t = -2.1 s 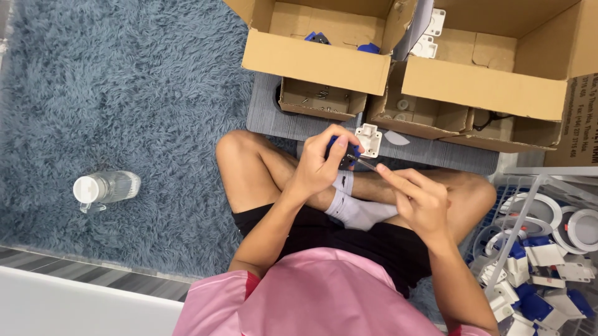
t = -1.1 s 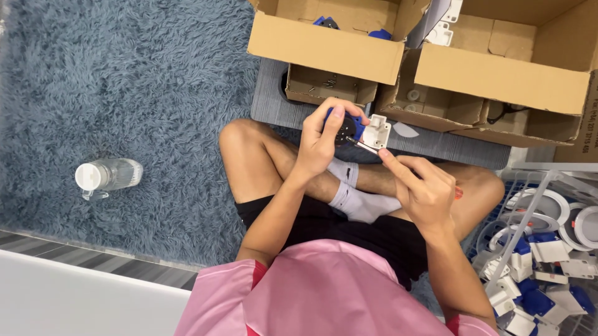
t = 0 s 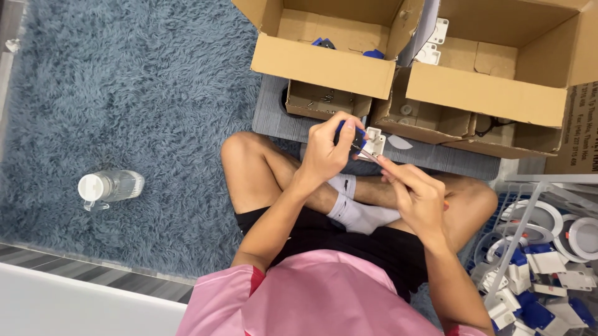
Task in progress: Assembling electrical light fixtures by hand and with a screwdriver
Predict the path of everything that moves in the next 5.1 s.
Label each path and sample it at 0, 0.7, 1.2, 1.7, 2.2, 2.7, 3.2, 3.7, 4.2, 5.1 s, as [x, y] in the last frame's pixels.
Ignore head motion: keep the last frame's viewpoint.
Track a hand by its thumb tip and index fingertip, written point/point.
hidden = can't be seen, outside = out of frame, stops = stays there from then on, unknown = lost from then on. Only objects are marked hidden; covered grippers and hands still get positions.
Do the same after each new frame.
blue socket insert with flip lid: [351, 136] [354, 139] [355, 145] [350, 149] [360, 164] [367, 176] [368, 182] [367, 187] [367, 191] [369, 176]
orange-handled screwdriver: [378, 162] [411, 179] [411, 182] [382, 175] [407, 191] [381, 202] [412, 204] [392, 203] [396, 215] [410, 208]
left hand: [351, 120]/[363, 129] [352, 119]/[366, 132] [353, 124]/[365, 138] [352, 136]/[363, 137] [372, 182]/[376, 145] [362, 157]/[380, 160] [358, 163]/[374, 172] [356, 171]/[370, 182] [360, 177]/[374, 174] [371, 194]/[372, 158]
right hand: [385, 168]/[375, 160] [396, 169]/[380, 164] [396, 170]/[381, 167] [380, 177]/[377, 170] [372, 183]/[391, 170] [355, 186]/[381, 156] [382, 204]/[387, 167] [402, 188]/[380, 178] [356, 205]/[383, 174] [385, 183]/[389, 167]

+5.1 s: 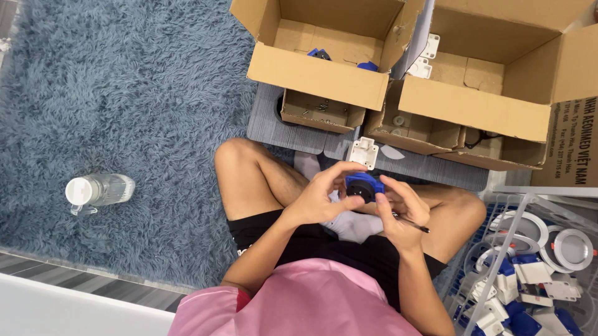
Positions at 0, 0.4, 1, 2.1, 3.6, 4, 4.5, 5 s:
left hand: [364, 204]/[366, 169] [367, 204]/[369, 175] [363, 203]/[365, 166] [359, 196]/[361, 166] [364, 200]/[364, 162] [355, 184]/[363, 164] [355, 189]/[358, 163] [359, 201]/[361, 163]

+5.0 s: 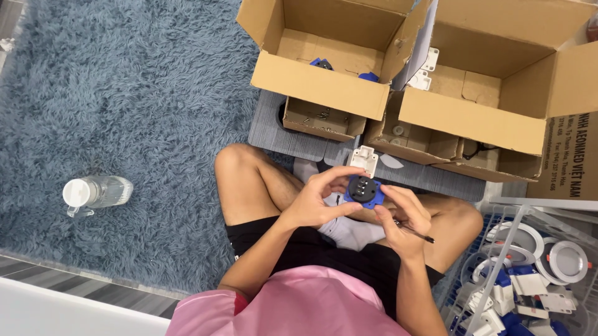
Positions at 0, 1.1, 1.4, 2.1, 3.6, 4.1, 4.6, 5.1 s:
blue socket insert with flip lid: [363, 190] [337, 57] [357, 64] [374, 54] stops
orange-handled screwdriver: [405, 226] [364, 227] [356, 224] [359, 212] [383, 220] stops
white square socket housing: [364, 161] [364, 161] [364, 161] [364, 161] [368, 191] [373, 198] stops
left hand: [361, 208]/[363, 171] [345, 73]/[344, 41] [367, 74]/[364, 51] [373, 178]/[359, 145] [357, 204]/[360, 168] [365, 224]/[374, 182] [355, 195]/[369, 178] [365, 221]/[373, 181]
right hand: [377, 205]/[385, 187] [354, 226]/[351, 224] [351, 224]/[347, 219] [351, 210]/[350, 204] [381, 210]/[393, 176] [383, 205]/[394, 178] [363, 216]/[393, 188] [379, 206]/[390, 177]

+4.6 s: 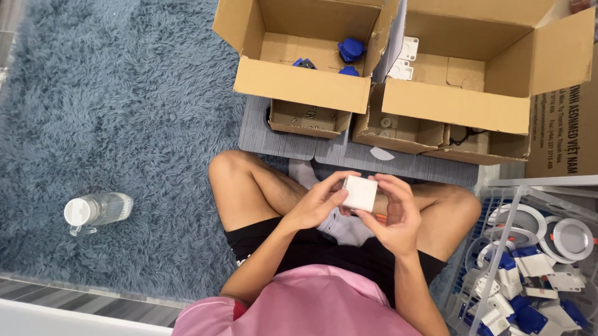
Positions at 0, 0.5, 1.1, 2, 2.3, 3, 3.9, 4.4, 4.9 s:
orange-handled screwdriver: [370, 215] [370, 215] [370, 215] [370, 215] [370, 215] [370, 215] [370, 215] [370, 215] [356, 208]
white square socket housing: [360, 193] [359, 192] [356, 193] [358, 195] [360, 192] [359, 192] [348, 195] [449, 110] [437, 54]
left hand: [345, 191]/[358, 173] [357, 216]/[360, 175] [350, 197]/[354, 171] [351, 205]/[353, 172] [352, 207]/[352, 169] [352, 207]/[352, 171] [344, 200]/[347, 173] [340, 198]/[345, 181] [324, 204]/[335, 193]
right hand: [355, 211]/[381, 181] [370, 200]/[379, 171] [357, 211]/[376, 176] [363, 215]/[377, 171] [370, 205]/[378, 172] [364, 208]/[377, 173] [349, 215]/[363, 180] [449, 121]/[472, 90] [421, 63]/[450, 32]

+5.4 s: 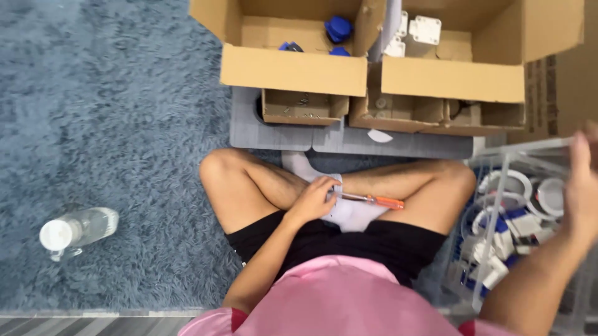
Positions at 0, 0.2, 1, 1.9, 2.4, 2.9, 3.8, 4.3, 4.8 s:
assembled white socket with blue lid: hidden hidden [561, 248] [355, 171] [353, 153] stops
left hand: [334, 196]/[340, 185] [338, 198]/[341, 188] [344, 196]/[347, 185] [361, 190]/[359, 157] [358, 160]/[364, 146] [366, 152]/[361, 143] [365, 152]/[369, 146] [366, 153]/[371, 145] [372, 152]/[358, 145]
right hand: [573, 141]/[577, 135] [533, 226]/[551, 235] [552, 235]/[587, 245] [353, 189]/[364, 154] [353, 166]/[360, 141] stops

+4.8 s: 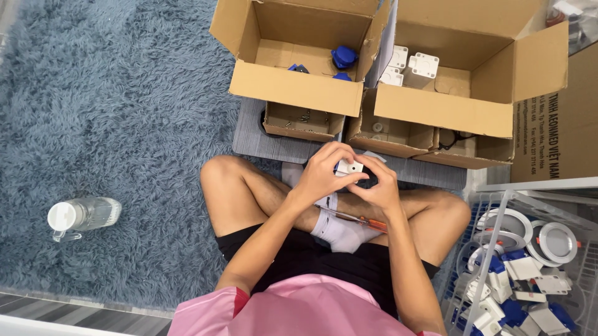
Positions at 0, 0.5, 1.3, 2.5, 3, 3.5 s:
orange-handled screwdriver: [362, 220] [362, 220] [362, 220] [362, 220] [375, 225] [355, 229]
small white rubber grommet: [354, 168] [366, 149] hidden hidden hidden hidden
left hand: [363, 172]/[350, 164] [369, 153]/[373, 147] [382, 143]/[382, 140] [54, 237]/[70, 259] [331, 190]/[342, 186] [331, 211]/[344, 206]

